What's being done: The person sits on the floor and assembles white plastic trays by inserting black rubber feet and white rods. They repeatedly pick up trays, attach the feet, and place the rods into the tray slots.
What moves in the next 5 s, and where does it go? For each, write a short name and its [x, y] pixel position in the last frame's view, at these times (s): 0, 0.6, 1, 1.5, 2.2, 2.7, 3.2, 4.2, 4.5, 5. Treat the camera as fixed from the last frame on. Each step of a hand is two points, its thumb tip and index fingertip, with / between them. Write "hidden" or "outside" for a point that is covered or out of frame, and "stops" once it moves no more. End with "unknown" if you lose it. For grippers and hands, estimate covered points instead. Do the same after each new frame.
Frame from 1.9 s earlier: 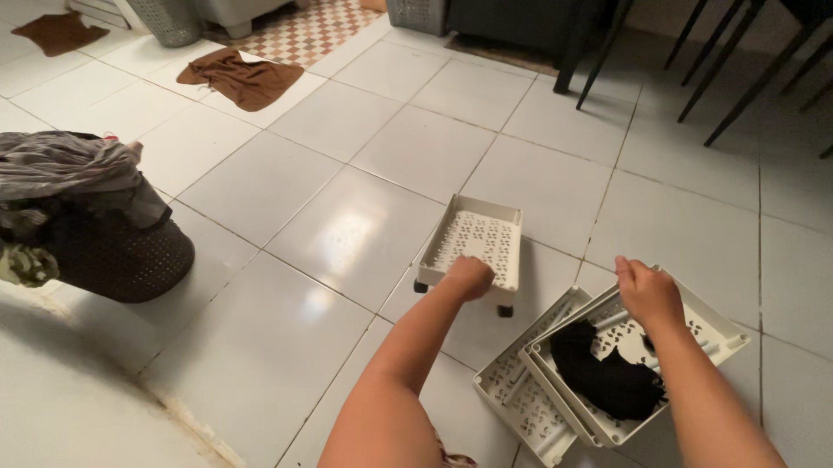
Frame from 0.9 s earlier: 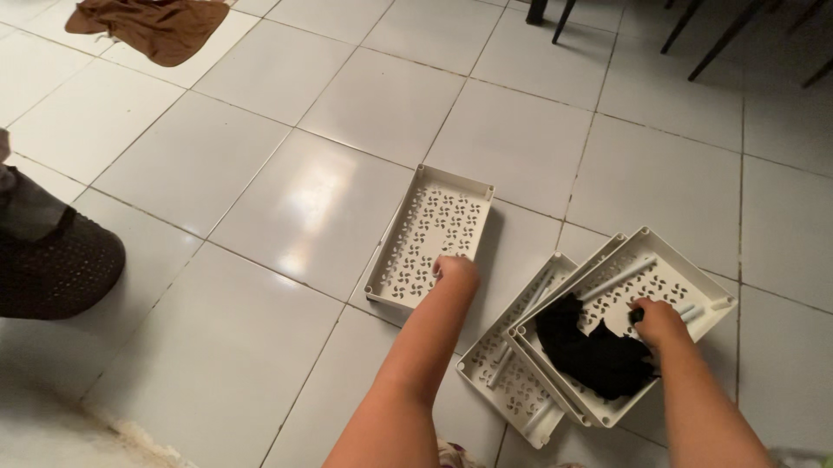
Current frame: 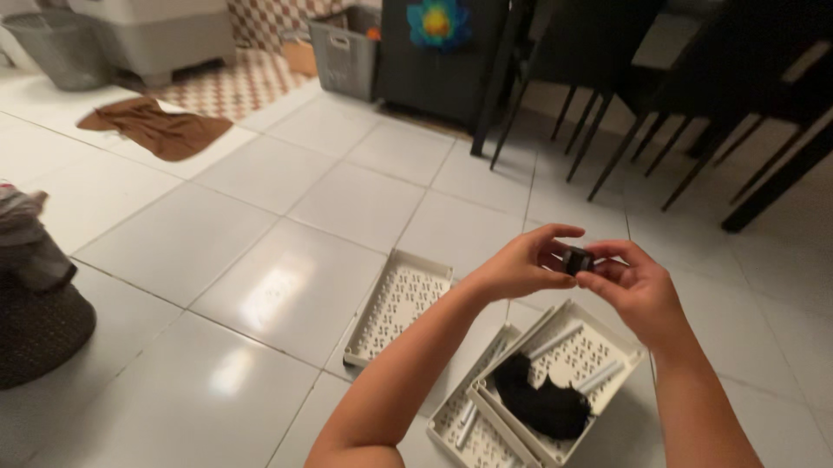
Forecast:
black caster wheel: [577, 260] [605, 254] [593, 264] [611, 257] [619, 256] [621, 259] [609, 250] [586, 252] [595, 257] [562, 258]
left hand: [569, 282]/[578, 233] [583, 250]/[580, 239] [568, 244]/[571, 245] [586, 255]/[589, 248] [591, 249]/[579, 251] [612, 278]/[613, 242] [594, 262]/[590, 256] [561, 243]/[559, 232] [577, 268]/[591, 232] [564, 275]/[569, 234]
right hand: [586, 282]/[590, 256] [587, 275]/[615, 245] [565, 280]/[590, 242] [597, 271]/[606, 237] [639, 253]/[623, 236] [642, 252]/[619, 236] [607, 265]/[611, 239] [587, 270]/[595, 238] [609, 259]/[596, 238] [576, 272]/[579, 251]

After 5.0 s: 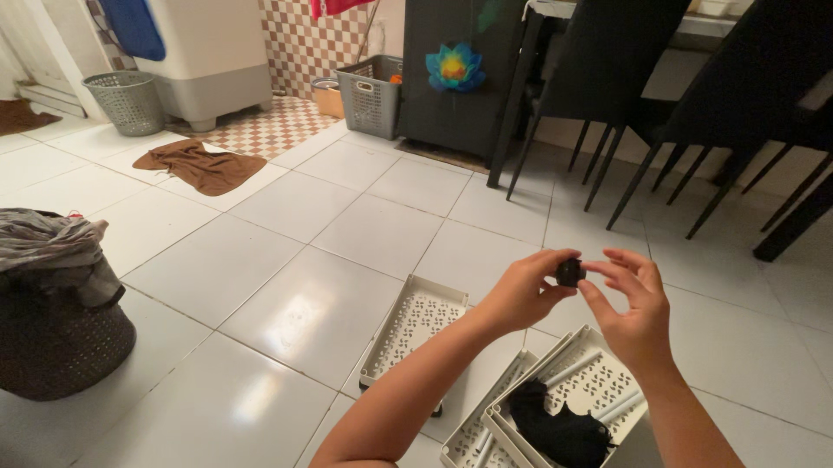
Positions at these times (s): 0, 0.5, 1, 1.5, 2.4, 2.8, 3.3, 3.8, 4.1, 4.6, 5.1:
black caster wheel: [569, 272] [563, 281] [560, 281] [633, 309] [623, 316] [597, 302] [578, 291] [555, 287] [552, 278] [566, 284] [578, 292]
left hand: [574, 291]/[577, 253] [566, 295]/[568, 255] [563, 299]/[557, 268] [626, 327]/[618, 293] [618, 327]/[627, 299] [591, 316]/[593, 287] [568, 297]/[577, 283] [541, 282]/[562, 276] [541, 287]/[554, 265] [559, 294]/[569, 266] [563, 302]/[577, 278]
right hand: [585, 288]/[587, 268] [571, 284]/[574, 273] [597, 276]/[593, 275] [654, 301]/[649, 294] [636, 331]/[634, 319] [608, 313]/[610, 306] [622, 298]/[616, 294] [573, 291]/[571, 285] [568, 288]/[572, 277] [579, 295]/[575, 292] [612, 285]/[608, 293]

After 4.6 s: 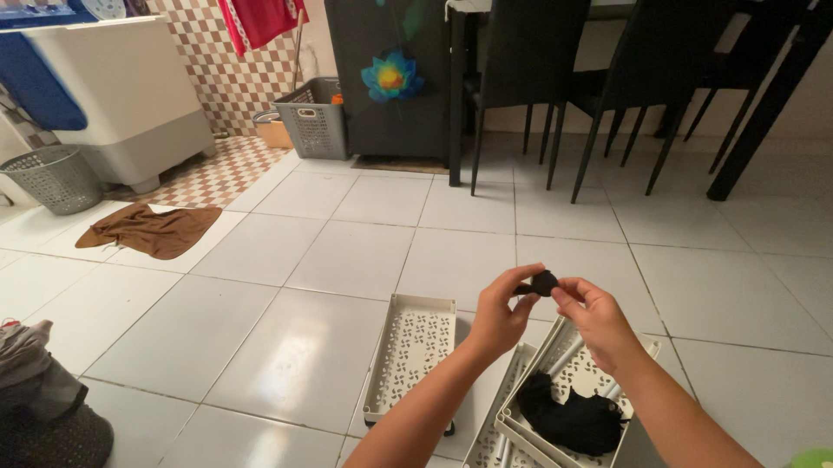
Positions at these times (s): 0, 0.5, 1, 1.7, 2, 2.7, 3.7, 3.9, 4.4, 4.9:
black caster wheel: [541, 283] [555, 289] [548, 287] [549, 285] [540, 290] [544, 293] [540, 299] [548, 297] [560, 304] [529, 299]
left hand: [537, 297]/[539, 267] [543, 303]/[550, 275] [533, 295]/[547, 271] [536, 296]/[546, 270] [521, 294]/[539, 278] [525, 289]/[543, 280] [531, 283]/[544, 283] [533, 285]/[549, 282] [548, 286]/[558, 307] [519, 285]/[534, 297]
right hand: [556, 290]/[552, 287] [585, 275]/[583, 283] [569, 291]/[567, 282] [558, 293]/[560, 304] [570, 288]/[574, 303] [570, 293]/[574, 282] [601, 275]/[592, 272] [575, 295]/[568, 280] [567, 293]/[571, 293] [605, 280]/[613, 291]

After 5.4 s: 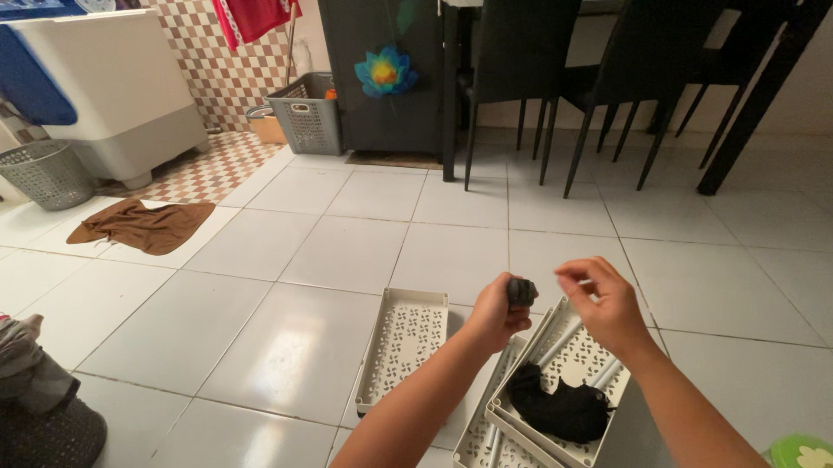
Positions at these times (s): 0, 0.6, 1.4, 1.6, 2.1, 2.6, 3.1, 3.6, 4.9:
black caster wheel: [521, 292] [526, 296] [535, 309] [535, 307] [539, 301] [526, 300] [519, 304] [519, 315] hidden
black cloth: [558, 408] [558, 408] [558, 408] [558, 408] [558, 408] [558, 408] [558, 408] [558, 408] [535, 267]
left hand: [516, 278]/[529, 291] [514, 281]/[523, 295] [527, 286]/[539, 301] [524, 284]/[537, 299] [526, 282]/[533, 293] [519, 279]/[527, 287] [514, 283]/[526, 292] [515, 295]/[519, 306] [512, 281]/[519, 288]
right hand: [564, 280]/[560, 276] [541, 300]/[540, 294] [621, 260]/[614, 263] [641, 258]/[648, 263] [545, 295]/[541, 284] [580, 280]/[597, 300] [528, 310]/[527, 299] [543, 308]/[552, 315] [520, 273]/[546, 256]

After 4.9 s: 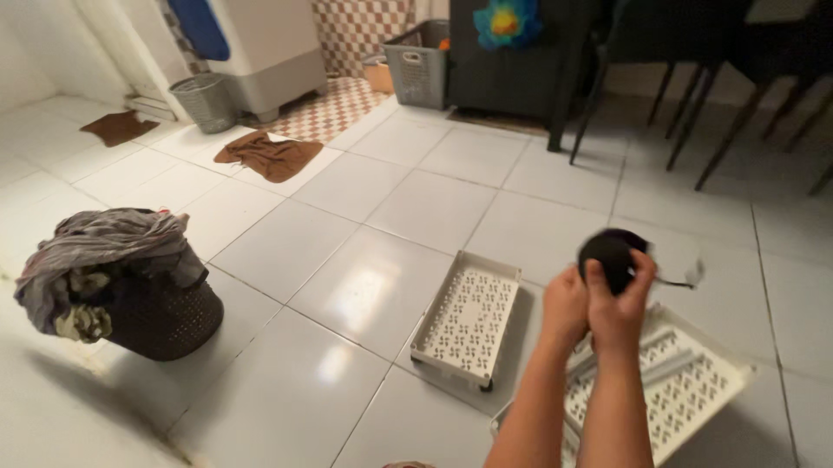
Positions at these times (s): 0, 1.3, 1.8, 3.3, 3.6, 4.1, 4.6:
black cloth: [609, 257] [555, 255] [569, 264] [559, 276] [562, 279] [562, 281] [577, 294]
left hand: [584, 269]/[590, 278] [546, 246]/[553, 252] [550, 250]/[557, 265] [521, 252]/[538, 258] [547, 252]/[558, 261] [555, 247]/[563, 259] [525, 248]/[543, 263]
right hand: [593, 261]/[629, 249] [551, 245]/[558, 238] [587, 247]/[581, 254] [572, 253]/[576, 251] [564, 254]/[582, 254] [582, 256]/[589, 262] [623, 260]/[621, 260]

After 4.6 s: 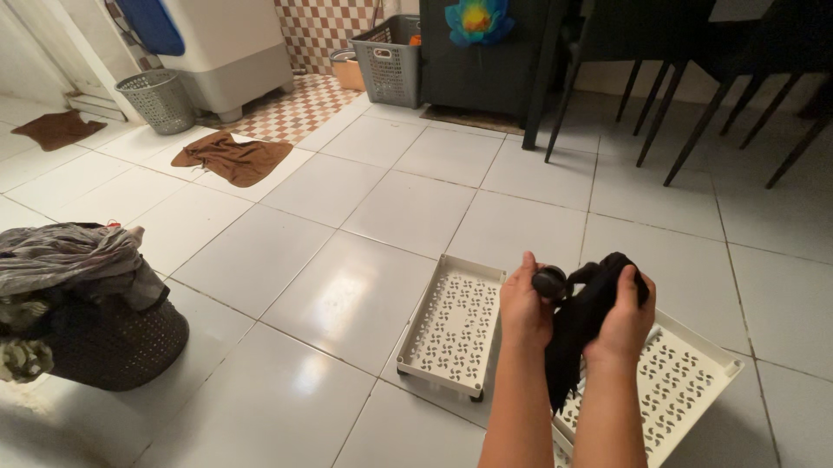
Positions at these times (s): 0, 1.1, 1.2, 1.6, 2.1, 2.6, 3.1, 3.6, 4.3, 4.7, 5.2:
white perforated tray with wheels: [453, 325] [453, 325] [453, 325] [453, 325] [453, 325] [453, 325] [453, 325] [453, 325] [453, 325] [453, 325] [461, 306]
black caster wheel: [549, 282] [547, 275] [548, 274] [549, 272] [551, 269] [557, 287] [561, 291] [528, 270] [547, 300] [548, 320] [552, 299]
black cloth: [588, 309] [587, 303] [570, 300] [579, 300] [574, 291] [574, 315] [572, 338] [595, 339] [584, 372] stops
left hand: [525, 253]/[544, 270] [525, 256]/[547, 270] [542, 263]/[561, 271] [557, 272]/[565, 284] [520, 257]/[563, 260] [525, 259]/[568, 282] [594, 313]/[583, 296] [499, 250]/[538, 263] [536, 282]/[554, 299] [527, 296]/[542, 309] [493, 344]/[478, 335]
right hand: [632, 267]/[627, 266] [605, 269]/[618, 251] [554, 279]/[571, 256] [582, 269]/[596, 257] [570, 270]/[586, 249] [585, 264]/[596, 261] [577, 289]/[603, 257] [608, 279]/[631, 250] [601, 307]/[614, 299] [540, 327]/[534, 304] [550, 290]/[548, 289]

